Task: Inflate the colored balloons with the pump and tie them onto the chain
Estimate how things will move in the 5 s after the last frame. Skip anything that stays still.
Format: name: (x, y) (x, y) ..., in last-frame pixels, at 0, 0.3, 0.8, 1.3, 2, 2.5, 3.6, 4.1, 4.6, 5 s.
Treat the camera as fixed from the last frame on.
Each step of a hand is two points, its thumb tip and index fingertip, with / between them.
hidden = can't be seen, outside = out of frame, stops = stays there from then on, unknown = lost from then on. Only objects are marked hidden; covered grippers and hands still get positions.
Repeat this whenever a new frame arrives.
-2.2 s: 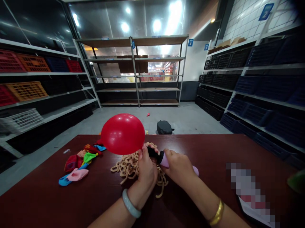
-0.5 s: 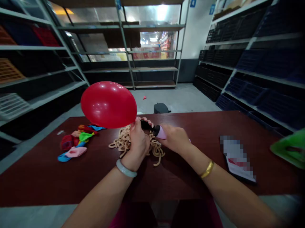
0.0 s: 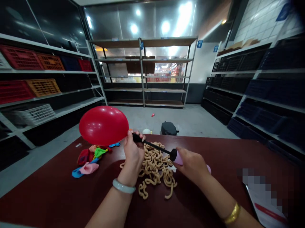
red balloon: (104, 125) (126, 130) (117, 127) (108, 128) (117, 125) (104, 129) (91, 127) (126, 127) (119, 126) (86, 125)
left hand: (132, 130)/(133, 132) (154, 140)/(155, 142) (147, 135)/(146, 138) (143, 134)/(142, 136) (146, 135)/(145, 137) (139, 133)/(139, 136) (128, 130)/(129, 133) (156, 142)/(158, 144) (148, 137)/(149, 140) (126, 130)/(127, 133)
right hand: (174, 160)/(176, 149) (174, 163)/(174, 151) (170, 163)/(173, 154) (172, 163)/(173, 151) (169, 163)/(172, 155) (174, 163)/(175, 152) (172, 162)/(173, 152) (173, 162)/(174, 150) (170, 164)/(172, 155) (171, 164)/(173, 153)

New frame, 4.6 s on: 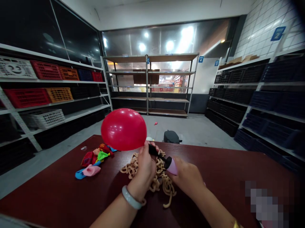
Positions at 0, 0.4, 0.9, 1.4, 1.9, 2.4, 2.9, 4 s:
red balloon: (124, 129) (96, 126) (131, 132) (131, 133) (129, 128) (138, 126) (113, 130) (187, 133)
pink and black hand pump: (177, 168) (180, 168) (181, 169) (178, 170) (179, 169) (182, 168) (182, 171) (203, 177)
left hand: (150, 141)/(150, 145) (129, 134)/(130, 136) (159, 147)/(160, 150) (156, 146)/(157, 148) (153, 143)/(154, 145) (159, 146)/(161, 146) (144, 138)/(143, 143) (179, 166)/(179, 172)
right hand: (170, 171)/(172, 162) (172, 171)/(174, 160) (174, 169)/(175, 159) (171, 172)/(168, 155) (170, 170)/(169, 155) (172, 169)/(172, 155) (174, 172)/(172, 159) unknown

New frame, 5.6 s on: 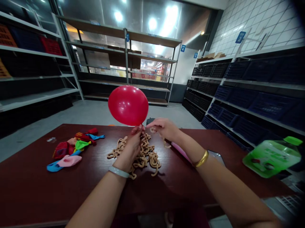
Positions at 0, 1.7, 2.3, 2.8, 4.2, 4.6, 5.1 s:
red balloon: (128, 106) (151, 102) (137, 113) (145, 106) (149, 110) (153, 105) (149, 106)
beige plastic chain: (143, 152) (133, 152) (136, 153) (137, 152) (141, 151) stops
left hand: (145, 126)/(144, 129) (145, 130)/(142, 130) (142, 125)/(142, 130) (147, 129)/(149, 130) (149, 130)/(151, 132) (149, 133)/(152, 134) (150, 133)/(153, 133)
right hand: (153, 127)/(147, 127) (140, 129)/(133, 134) (146, 126)/(146, 130) (149, 134)/(146, 135) (154, 131)/(151, 133) stops

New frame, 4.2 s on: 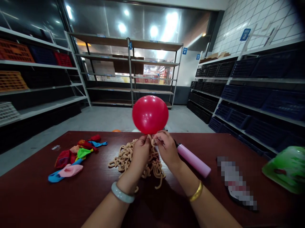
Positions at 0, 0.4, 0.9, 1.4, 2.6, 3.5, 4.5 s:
red balloon: (150, 115) (155, 110) (151, 111) (150, 110) (151, 108) (150, 108) (155, 109)

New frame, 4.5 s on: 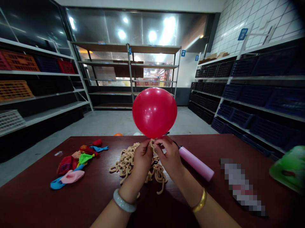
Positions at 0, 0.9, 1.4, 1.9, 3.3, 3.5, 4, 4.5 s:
red balloon: (154, 113) (146, 114) (158, 126) (148, 119) hidden hidden hidden hidden
blue balloon: (100, 149) (100, 149) (100, 149) (100, 149) (86, 154) (101, 145) (128, 136) (133, 142)
beige plastic chain: (142, 164) (138, 163) (133, 165) (136, 161) (145, 167) stops
left hand: (154, 143)/(157, 141) (158, 144)/(161, 145) (166, 151)/(161, 157) (157, 142)/(156, 149) (125, 140)/(129, 136) (124, 139)/(130, 136) (129, 137)/(137, 137) (137, 138)/(140, 136)
right hand: (156, 145)/(155, 144) (162, 136)/(161, 138) (168, 133)/(162, 136) (157, 141)/(157, 142) (99, 148)/(100, 145) (109, 136)/(111, 139) (137, 134)/(129, 127) (177, 155)/(177, 143)

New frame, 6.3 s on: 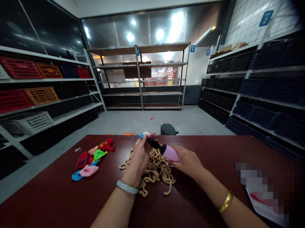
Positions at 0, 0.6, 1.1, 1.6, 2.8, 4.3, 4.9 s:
blue balloon: (141, 136) (139, 135) (144, 136) (140, 136) (141, 138) (136, 133) (110, 129)
left hand: (147, 135)/(148, 136) (146, 135)/(144, 131) (152, 137)/(152, 135) (150, 136)/(149, 134) (151, 136)/(153, 138) (150, 137)/(152, 142) (129, 131)/(130, 135)
right hand: (171, 160)/(171, 149) (171, 160)/(170, 149) (172, 158)/(173, 146) (171, 159)/(171, 146) (170, 160)/(170, 149) (165, 162)/(164, 150) (171, 164)/(170, 151)

